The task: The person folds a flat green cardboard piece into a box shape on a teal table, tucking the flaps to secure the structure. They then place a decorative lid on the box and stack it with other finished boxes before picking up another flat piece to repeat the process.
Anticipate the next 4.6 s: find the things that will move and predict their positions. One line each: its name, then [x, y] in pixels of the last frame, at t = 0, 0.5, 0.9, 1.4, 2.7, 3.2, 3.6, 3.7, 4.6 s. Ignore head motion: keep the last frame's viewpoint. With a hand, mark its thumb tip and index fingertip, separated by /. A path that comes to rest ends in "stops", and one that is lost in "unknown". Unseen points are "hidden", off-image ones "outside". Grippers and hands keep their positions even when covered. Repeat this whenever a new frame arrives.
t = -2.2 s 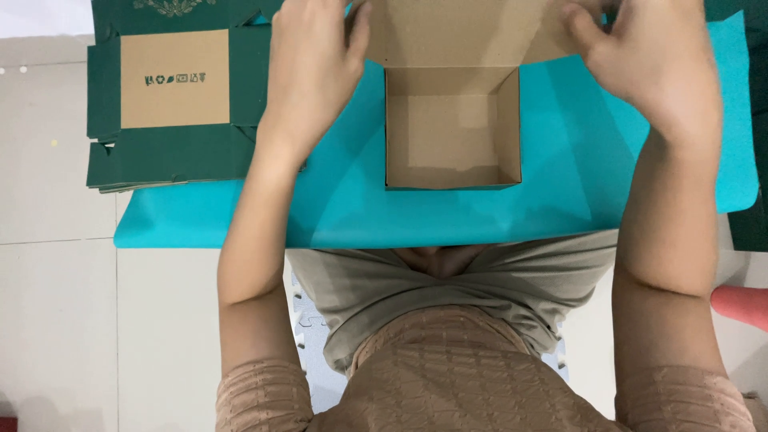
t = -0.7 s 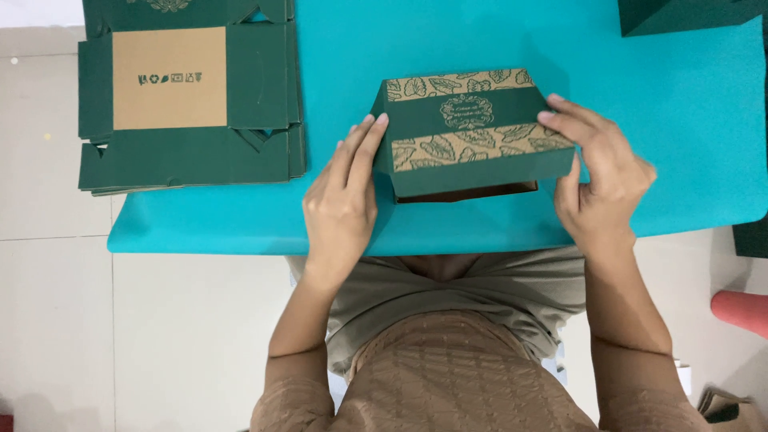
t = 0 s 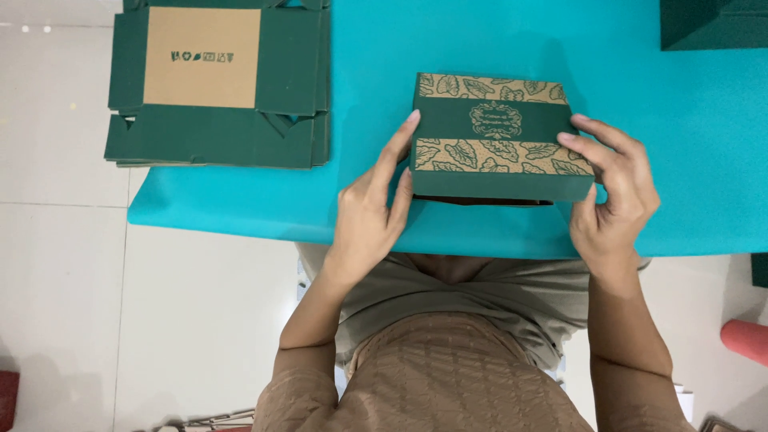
green leaf-patterned cardboard box: [494, 133] [494, 136] [491, 137] [487, 140] [486, 141] [485, 139] [484, 134] [485, 133] [475, 136]
left hand: [405, 170]/[412, 124] [410, 166]/[410, 124] [408, 173]/[407, 129] [409, 195]/[408, 134] [438, 211]/[434, 169] [435, 198]/[437, 169] [474, 159]/[457, 91] [468, 157]/[457, 91] [426, 218]/[401, 146]
right hand: [598, 181]/[568, 138] [588, 187]/[562, 144] [589, 183]/[560, 145] [573, 209]/[551, 153] [532, 217]/[529, 172] [525, 205]/[521, 180] [502, 225]/[498, 161] [495, 220]/[493, 150] [525, 219]/[562, 159]

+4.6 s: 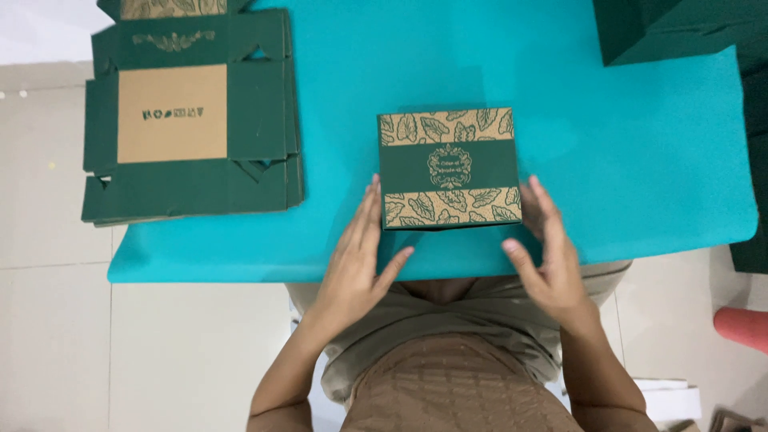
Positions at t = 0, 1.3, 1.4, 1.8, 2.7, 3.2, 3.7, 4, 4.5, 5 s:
green leaf-patterned cardboard box: [450, 168] outside outside outside outside hidden hidden hidden hidden hidden
left hand: [414, 251]/[381, 186] outside outside outside outside outside [201, 108]/[205, 83] [250, 229]/[248, 198] [256, 228]/[256, 182] [256, 229]/[254, 186]
right hand: [509, 241]/[535, 181] outside outside outside outside outside unknown

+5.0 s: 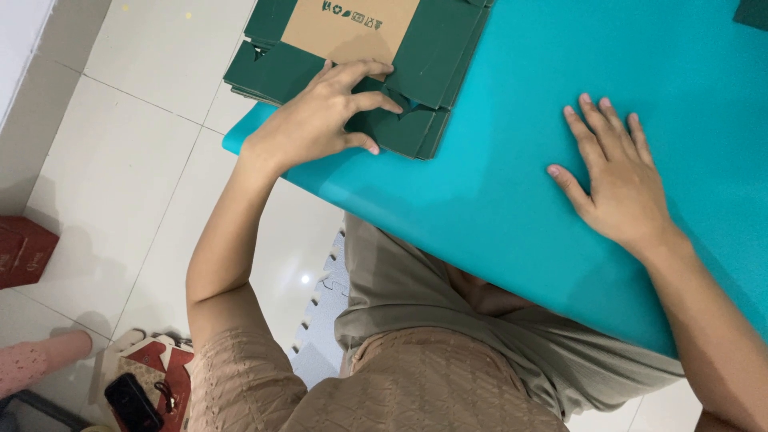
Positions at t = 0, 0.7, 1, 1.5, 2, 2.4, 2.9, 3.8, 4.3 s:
flat green and brown cardboard box blank: [352, 16] [352, 16] [352, 16] [352, 16] outside outside [577, 146] [578, 207] [579, 191]
left hand: [375, 154]/[397, 112] [376, 153]/[398, 113] [375, 153]/[397, 114] [355, 115]/[350, 103] [300, 52]/[352, 20] [200, 17]/outside [464, 223]/[450, 194] [500, 275]/[536, 258] [519, 232]/[495, 212]
right hand: [554, 170]/[569, 110] [554, 171]/[569, 110] [554, 171]/[568, 110] [554, 171]/[569, 110] [555, 172]/[570, 112] [556, 173]/[570, 113] [708, 236]/outside [609, 325]/[587, 282] [615, 270]/[619, 263]

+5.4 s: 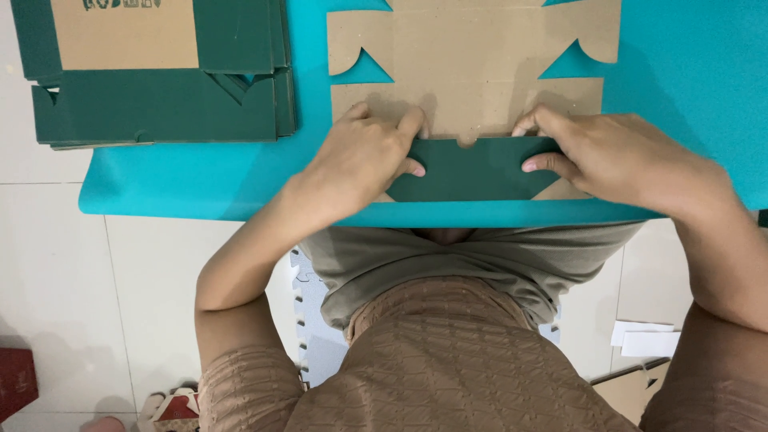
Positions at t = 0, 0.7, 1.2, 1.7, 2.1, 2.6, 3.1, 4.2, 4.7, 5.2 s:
flat green and brown cardboard box blank: [468, 96] [467, 102] [468, 98] [467, 104] [469, 97] [470, 134] [485, 60] [474, 52] [480, 51] [481, 58]
left hand: [421, 166]/[408, 141] [472, 251]/[457, 170] [464, 242]/[441, 176] [440, 233]/[402, 159] [445, 232]/[413, 135] [396, 227]/[415, 197] [389, 38]/[396, 6] [452, 108]/[436, 13] [453, 139]/[414, 21] [415, 99]/[430, 31]
right hand: [538, 163]/[527, 137] [480, 235]/[490, 173] [468, 242]/[469, 189] [473, 243]/[478, 189] [476, 212]/[493, 143] [534, 234]/[502, 207] [585, 46]/[586, 39] [501, 85]/[509, 2] [459, 110]/[444, 48] [521, 96]/[540, 35]

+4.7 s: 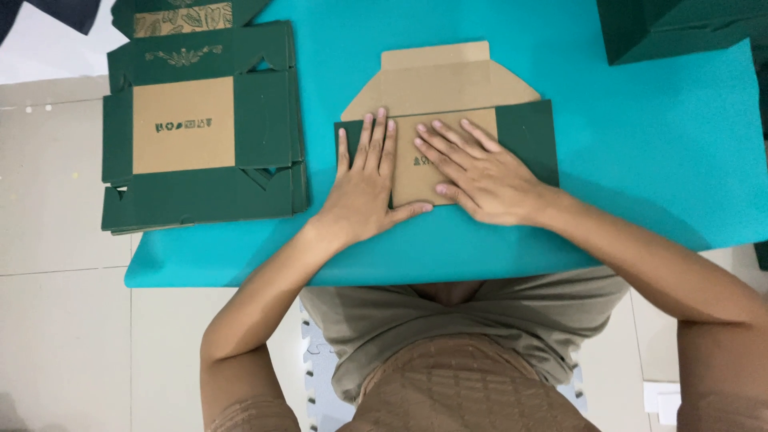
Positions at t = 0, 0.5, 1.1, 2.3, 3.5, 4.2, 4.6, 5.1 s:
flat green and brown cardboard box blank: [445, 144] [449, 148] [426, 157] [432, 155] [429, 157] [425, 154] [426, 159] [411, 158]
left hand: [433, 210]/[394, 126] [401, 181]/[408, 132] [454, 168]/[432, 108] [454, 170]/[440, 108] [458, 165]/[442, 103] [476, 181]/[475, 178] [383, 171]/[377, 179] [298, 195]/[328, 188]
right hand: [434, 187]/[418, 143] [484, 173]/[491, 129] [452, 210]/[469, 177] [511, 157]/[497, 124] [518, 219]/[511, 185] [514, 173]/[524, 148] [545, 163]/[532, 149] [565, 161]/[560, 145]

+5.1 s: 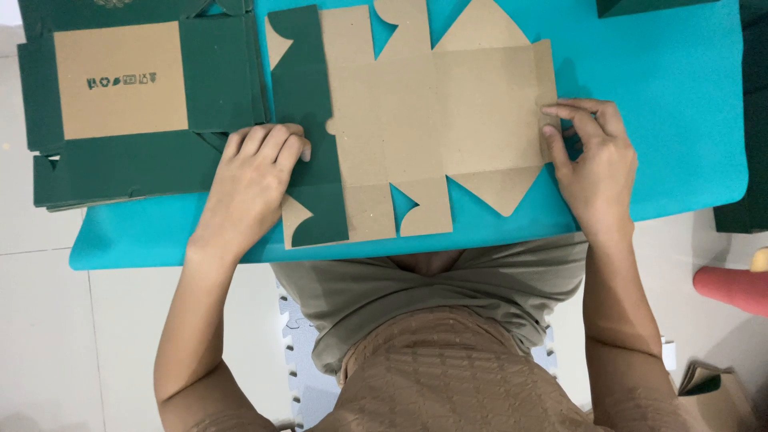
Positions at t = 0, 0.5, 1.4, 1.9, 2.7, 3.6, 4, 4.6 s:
left hand: [266, 166]/[300, 157] [468, 227]/[446, 166] [459, 220]/[472, 175] [477, 225]/[465, 176] [473, 245]/[466, 178] [412, 214]/[409, 172] [414, 167]/[389, 134] [462, 232]/[434, 177]
right hand: [551, 126]/[548, 109] [551, 166]/[519, 146] [525, 155]/[528, 137] [534, 164]/[530, 156] [490, 198]/[499, 161] [463, 201]/[450, 177] [468, 200]/[452, 179] [482, 201]/[446, 179]

